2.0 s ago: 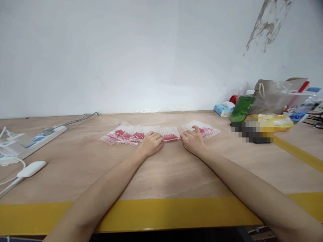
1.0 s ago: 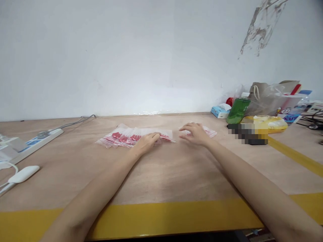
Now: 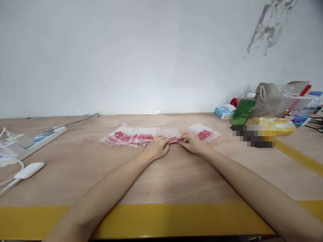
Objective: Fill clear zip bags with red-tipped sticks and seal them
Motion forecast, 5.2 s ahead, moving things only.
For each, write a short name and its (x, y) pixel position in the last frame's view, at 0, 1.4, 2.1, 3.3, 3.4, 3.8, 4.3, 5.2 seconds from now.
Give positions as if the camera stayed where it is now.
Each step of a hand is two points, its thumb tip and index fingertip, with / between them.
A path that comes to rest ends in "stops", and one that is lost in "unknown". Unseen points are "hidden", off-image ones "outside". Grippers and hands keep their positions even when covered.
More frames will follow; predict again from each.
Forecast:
left hand: (169, 143)/(171, 145) (169, 144)/(171, 145) (167, 146)/(166, 146) (165, 142)/(162, 145) stops
right hand: (179, 142)/(176, 140) (172, 142)/(173, 142) (184, 146)/(186, 146) (168, 141)/(170, 145) (168, 141)/(169, 145) (168, 141)/(169, 145) (171, 140)/(171, 142) (184, 142)/(186, 144)

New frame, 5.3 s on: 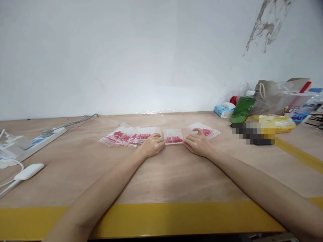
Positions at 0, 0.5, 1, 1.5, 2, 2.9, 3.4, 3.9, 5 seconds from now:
clear zip bag of red-tipped sticks: (174, 136) (173, 138) (171, 133) (161, 133) stops
clear zip bag of red-tipped sticks: (201, 130) (201, 130) (201, 130) (200, 131) (192, 131) (179, 133) stops
left hand: (165, 143)/(162, 146) (166, 148)/(164, 133) (155, 143)/(158, 137) (157, 146)/(157, 133) (176, 145)/(175, 141) (177, 141)/(177, 143) stops
right hand: (185, 141)/(186, 143) (181, 144)/(178, 137) (171, 136)/(165, 132) (184, 139)/(183, 135) (187, 142)/(189, 136) (184, 140)/(184, 139) (183, 140)/(182, 137) (184, 140)/(181, 135) (178, 141)/(179, 138)

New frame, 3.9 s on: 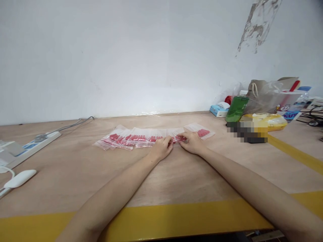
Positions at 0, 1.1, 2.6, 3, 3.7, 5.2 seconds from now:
left hand: (172, 143)/(173, 143) (171, 144)/(172, 143) (170, 143)/(167, 145) (170, 143)/(167, 146) (171, 143)/(167, 146) (175, 143)/(178, 136)
right hand: (180, 141)/(177, 136) (175, 141)/(175, 139) (190, 139)/(192, 144) (189, 141)/(190, 143) (173, 142)/(175, 146) (189, 143)/(191, 144)

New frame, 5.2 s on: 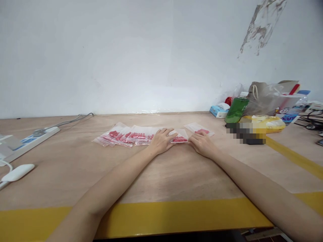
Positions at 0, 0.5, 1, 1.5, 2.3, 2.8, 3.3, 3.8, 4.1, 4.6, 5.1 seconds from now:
clear zip bag of red-tipped sticks: (178, 136) (160, 133) (156, 132) stops
clear zip bag of red-tipped sticks: (200, 130) (197, 131) (182, 133) (181, 134) (179, 134) (180, 135) (179, 135) stops
left hand: (175, 142)/(178, 135) (155, 131)/(162, 130) (174, 146)/(178, 138) (178, 142)/(177, 144) (177, 143)/(176, 145) (172, 141)/(172, 141) (172, 140)/(170, 142) stops
right hand: (188, 142)/(190, 143) (197, 137)/(195, 132) (188, 144)/(185, 132) (187, 140)/(185, 138) (179, 140)/(181, 139) (188, 143)/(185, 143) (190, 141)/(191, 142) (190, 139)/(193, 142) (185, 141)/(185, 141) (174, 140)/(176, 143) (182, 139)/(185, 142)

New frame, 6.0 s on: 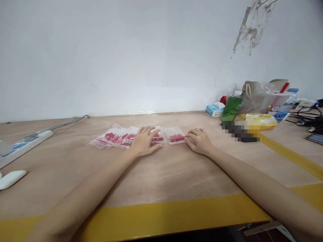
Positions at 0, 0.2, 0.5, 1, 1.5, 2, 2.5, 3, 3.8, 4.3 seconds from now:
clear zip bag of red-tipped sticks: (153, 133) (151, 134) (154, 134) (185, 130) (184, 130) (185, 130) (185, 130) (185, 130) (185, 130) hidden
clear zip bag of red-tipped sticks: (175, 135) (173, 134) (178, 135) (209, 133) stops
clear zip bag of red-tipped sticks: hidden hidden hidden (131, 137) (138, 137) (151, 137) (151, 137) (150, 136) (191, 109) (190, 132)
clear zip bag of red-tipped sticks: (113, 134) (113, 134) (113, 134) (113, 134) (113, 134) (113, 134) (116, 133) (128, 136) (146, 133) (149, 136)
left hand: (160, 145)/(160, 131) (139, 147)/(140, 133) (145, 145)/(147, 137) (173, 140)/(171, 129) (141, 146)/(140, 136) (143, 131)/(143, 127) (120, 135)/(115, 134) (131, 138)/(131, 133) (149, 133)/(147, 130) (152, 139)/(149, 130)
right hand: (185, 139)/(185, 138) (163, 148)/(161, 132) (161, 139)/(158, 134) (194, 134)/(189, 130) (178, 139)/(178, 135) (180, 140)/(179, 135) (155, 147)/(154, 135) (156, 129)/(152, 128) (200, 108)/(198, 104) (179, 140)/(176, 135)

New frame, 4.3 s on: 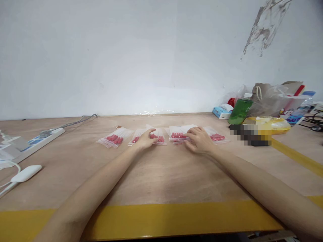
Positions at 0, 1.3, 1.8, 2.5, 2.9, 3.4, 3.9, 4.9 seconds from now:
left hand: (159, 139)/(155, 130) (154, 144)/(155, 144) (151, 144)/(152, 143) (150, 143)/(151, 143) (152, 143)/(153, 144) (151, 142)/(152, 143) (151, 142)/(150, 145) (153, 143)/(155, 144)
right hand: (186, 141)/(183, 136) (168, 141)/(168, 141) (170, 139)/(171, 142) (171, 140)/(172, 142) (165, 142)/(165, 142) (155, 142)/(155, 144) (155, 141)/(155, 143) (157, 141)/(159, 142)

